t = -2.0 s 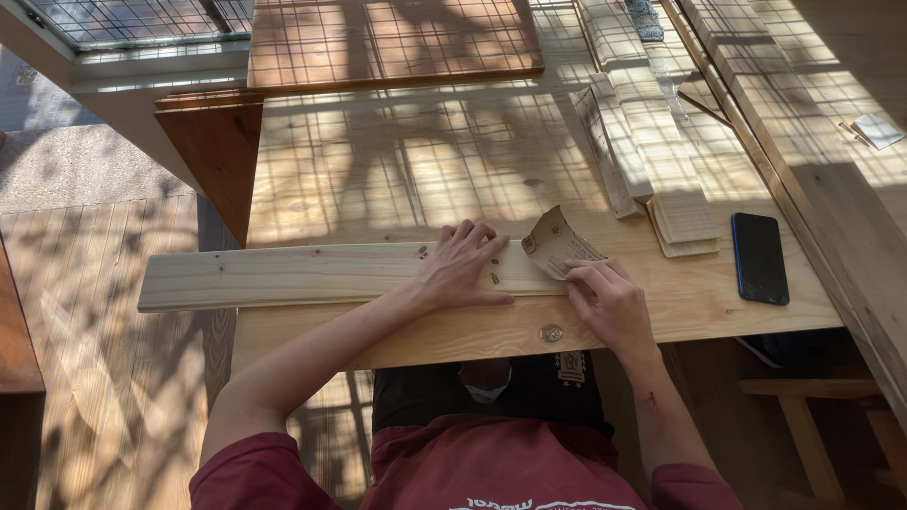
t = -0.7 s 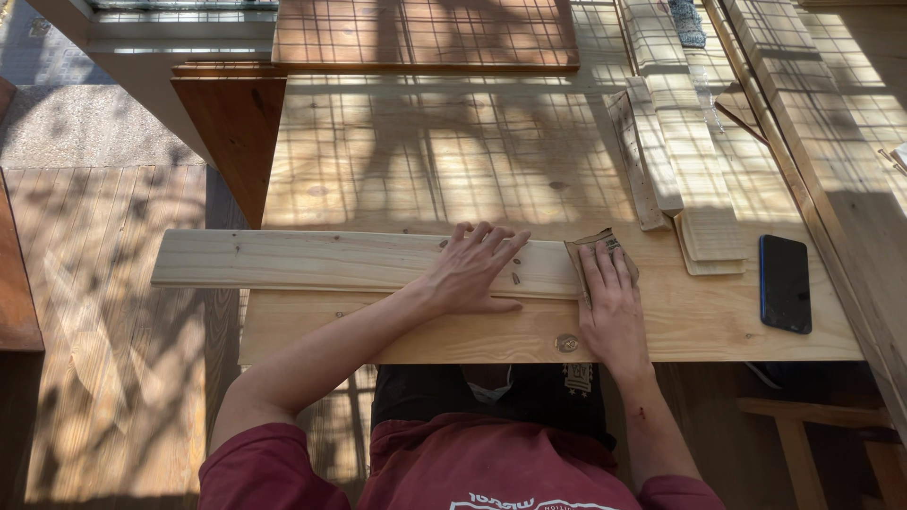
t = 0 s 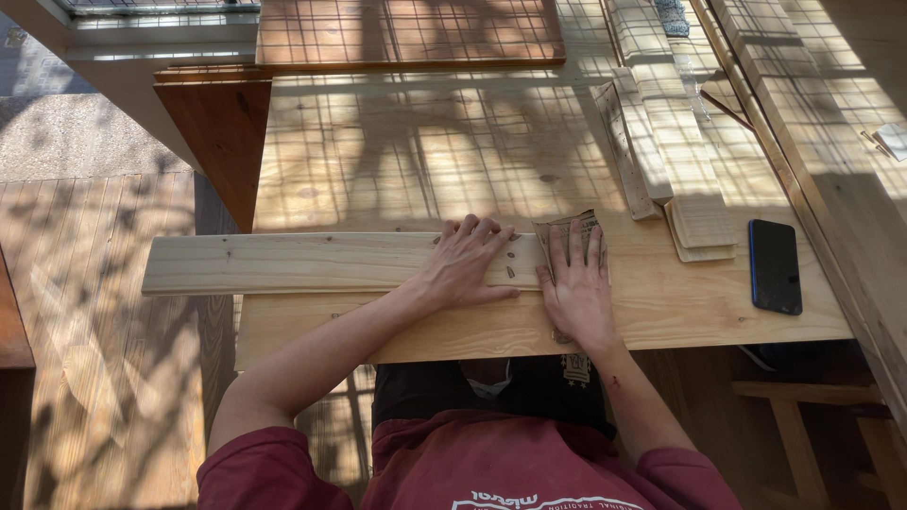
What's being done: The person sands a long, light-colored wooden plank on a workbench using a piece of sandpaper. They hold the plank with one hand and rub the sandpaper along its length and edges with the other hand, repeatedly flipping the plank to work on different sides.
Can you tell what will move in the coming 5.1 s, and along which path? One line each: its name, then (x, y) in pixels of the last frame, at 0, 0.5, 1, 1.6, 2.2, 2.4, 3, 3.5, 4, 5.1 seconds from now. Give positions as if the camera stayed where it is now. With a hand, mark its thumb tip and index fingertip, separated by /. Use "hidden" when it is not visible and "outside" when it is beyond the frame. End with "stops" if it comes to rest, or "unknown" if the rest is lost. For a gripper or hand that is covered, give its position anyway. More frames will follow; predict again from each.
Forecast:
long light wooden plank: (366, 264) (373, 263) (380, 261) (376, 270) (372, 272) (372, 273) (375, 277) (369, 273) (377, 283) (381, 269)
reddish sandpaper piece: (570, 244) (662, 273) (632, 265) (613, 276) (599, 271) (602, 284) (608, 270) (603, 286) (607, 262) (612, 282)
left hand: (519, 296)/(511, 229) (512, 299)/(518, 226) (543, 302)/(542, 220) (564, 320)/(573, 238) (560, 327)/(572, 246) (557, 324)/(569, 245) (568, 332)/(581, 246) (561, 322)/(575, 240) (566, 346)/(584, 261) (563, 325)/(581, 239)
right hand: (538, 269)/(552, 231) (663, 300)/(660, 270) (639, 294)/(622, 253) (608, 299)/(581, 260) (596, 294)/(571, 261) (601, 304)/(574, 267) (603, 295)/(572, 258) (607, 297)/(577, 258) (609, 285)/(576, 253) (606, 296)/(577, 256)

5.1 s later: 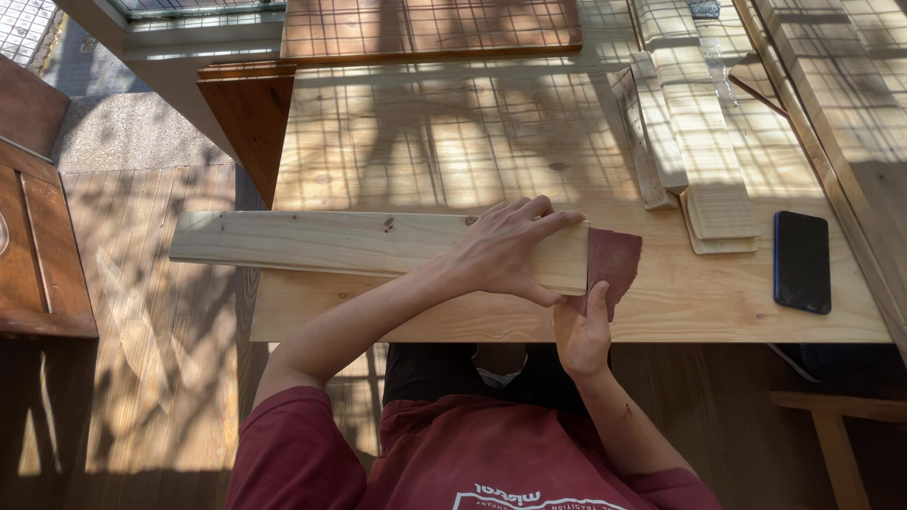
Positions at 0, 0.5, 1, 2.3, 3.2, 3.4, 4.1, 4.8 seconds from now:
long light wooden plank: (378, 245) (370, 237) (369, 231) (363, 199) (391, 226) (395, 238) (397, 247) (391, 247)
reddish sandpaper piece: (611, 264) (595, 275) (615, 269) (604, 240) (613, 216) (627, 213) (635, 231) (635, 254)
left hand: (558, 306)/(580, 219) (552, 298)/(573, 214) (553, 279)/(570, 190) (559, 251)/(565, 253) (478, 263)/(498, 181) (482, 281)/(505, 204) (481, 295)/(507, 211) (477, 288)/(500, 204)
right hand: (603, 278)/(577, 238) (595, 287)/(573, 252) (637, 292)/(625, 257) (569, 250)/(579, 229) (575, 240)/(593, 199) (598, 229)/(612, 189) (647, 257)/(641, 223) (648, 266)/(635, 226)

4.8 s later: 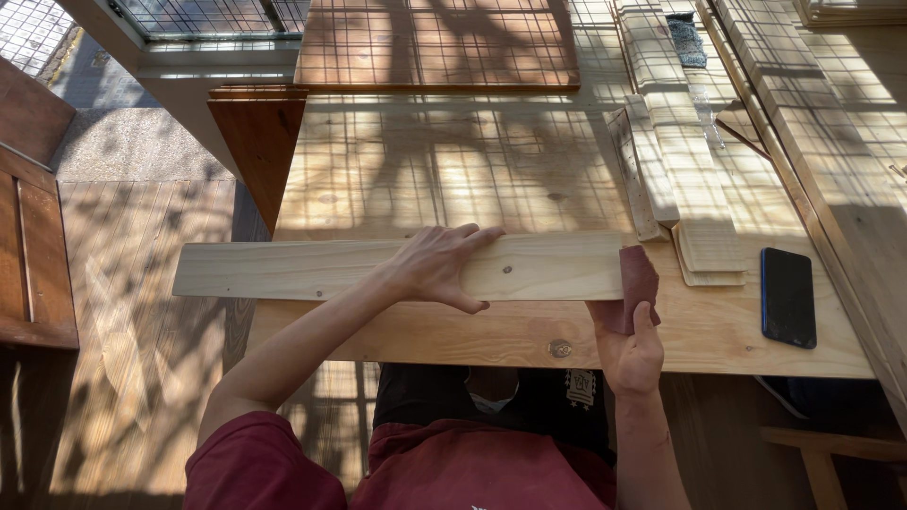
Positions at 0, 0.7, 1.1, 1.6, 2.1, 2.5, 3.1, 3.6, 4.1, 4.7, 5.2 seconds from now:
long light wooden plank: (398, 269) (404, 248) (392, 228) (384, 236) (385, 246) (389, 249) (402, 253) stops
reddish sandpaper piece: (635, 285) (634, 298) (627, 297) (630, 303) (628, 305) (619, 304) (577, 267) (545, 256) (526, 262) (537, 247) (524, 257)
left hand: (481, 313)/(505, 232) (478, 285)/(494, 202) (471, 227)/(467, 246) (485, 228)/(471, 260) (500, 250)/(476, 275) (487, 260)/(490, 268) (497, 296)/(500, 239) (493, 302)/(490, 240) stops
right hand: (647, 298)/(635, 258) (671, 320)/(660, 285) (655, 319)/(650, 287) (656, 330)/(655, 296) (630, 325)/(640, 291) (601, 326)/(612, 296) (555, 298)/(550, 261) (521, 289)/(520, 251) (508, 306)/(503, 263) (514, 277)/(517, 237) (501, 297)/(504, 251)

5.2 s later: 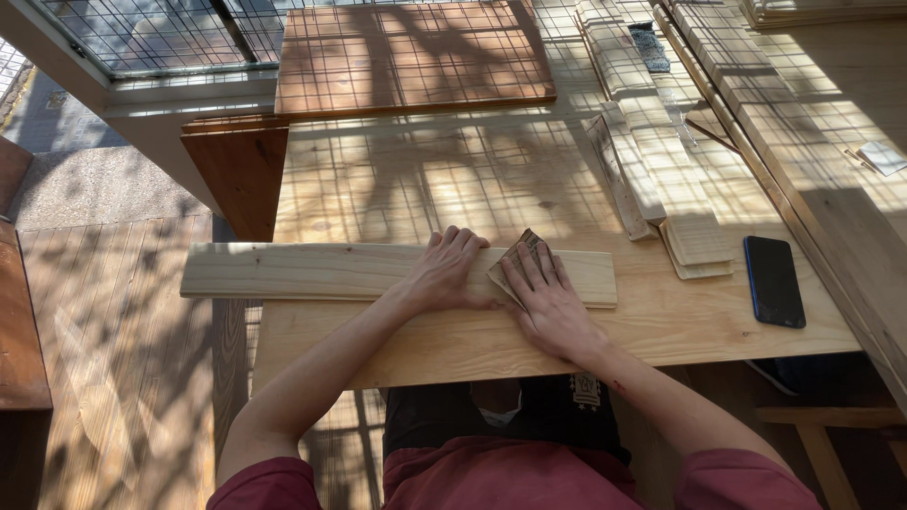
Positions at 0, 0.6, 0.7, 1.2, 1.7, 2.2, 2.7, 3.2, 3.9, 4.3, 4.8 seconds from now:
reddish sandpaper piece: (523, 265) (512, 270) (522, 258) (520, 262) (533, 266) (520, 260) (530, 266) (548, 247) (535, 247) (554, 256) (637, 266)
right hand: (504, 306)/(502, 261) (492, 314)/(494, 269) (506, 297)/(504, 254) (499, 306)/(505, 257) (513, 301)/(522, 257) (498, 297)/(508, 253) (509, 302)/(517, 257) (530, 276)/(530, 239) (520, 277)/(514, 242) (535, 285)/(531, 248) (632, 287)/(620, 257)

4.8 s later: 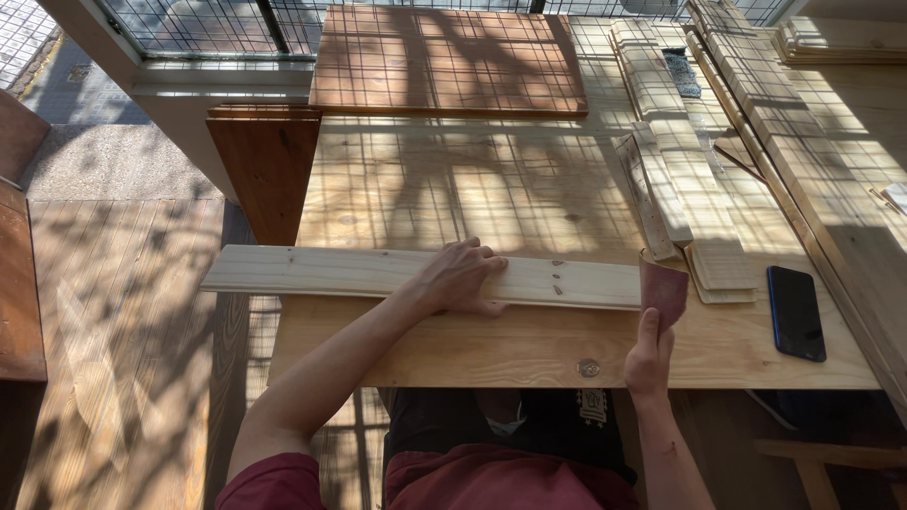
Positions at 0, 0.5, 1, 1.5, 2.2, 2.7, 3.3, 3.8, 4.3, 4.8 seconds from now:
long light wooden plank: (422, 276) (426, 270) (427, 278) (463, 294) (504, 294) (504, 293) (506, 293) (506, 293) (506, 293) (512, 287)
reddish sandpaper piece: (662, 288) (689, 306) (643, 300) (591, 293) (570, 288) (518, 286) (472, 277) (441, 289) (420, 279) (333, 257)
left hand: (506, 313)/(503, 267) (508, 294)/(498, 262) (505, 314)/(503, 267) (528, 332)/(537, 274) (485, 328)/(485, 255) (473, 327)/(469, 256) (469, 331)/(486, 296) (456, 311)/(455, 302) (452, 306)/(459, 281) (359, 278)/(362, 249)
right hand: (655, 308)/(644, 277) (676, 320)/(654, 312) (639, 314)/(630, 285) (573, 318)/(574, 285) (551, 314)/(548, 280) (501, 330)/(497, 285) (502, 299)/(501, 303) (483, 305)/(476, 302) (467, 305)/(459, 308) (473, 329)/(469, 257)

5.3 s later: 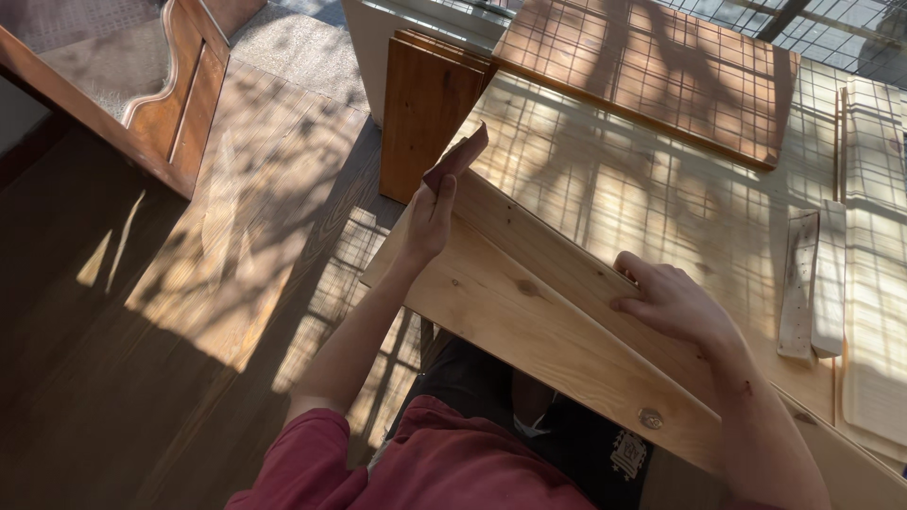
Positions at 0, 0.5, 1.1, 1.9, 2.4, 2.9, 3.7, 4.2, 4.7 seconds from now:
long light wooden plank: (655, 326) (693, 380) (697, 378) (698, 374) (700, 364) (737, 389) (737, 393) stops
reddish sandpaper piece: (455, 159) (462, 178) (488, 208) (491, 189) (484, 205) (533, 249) (526, 233) (520, 248) (519, 232)
left hand: (454, 169)/(475, 143) (449, 200)/(464, 195) (478, 215)/(497, 222) (495, 202)/(511, 196) (483, 219)/(495, 207) (547, 254)/(563, 231) (529, 245)/(538, 225) (527, 249)/(537, 236) (534, 235)/(541, 221)
right hand: (615, 308)/(626, 286) (573, 291)/(586, 263) (564, 326)/(571, 249) (557, 311)/(575, 221) (545, 322)/(567, 231) (547, 295)/(566, 220) (521, 302)/(554, 226) (519, 310)/(545, 234) (515, 306)/(545, 238)

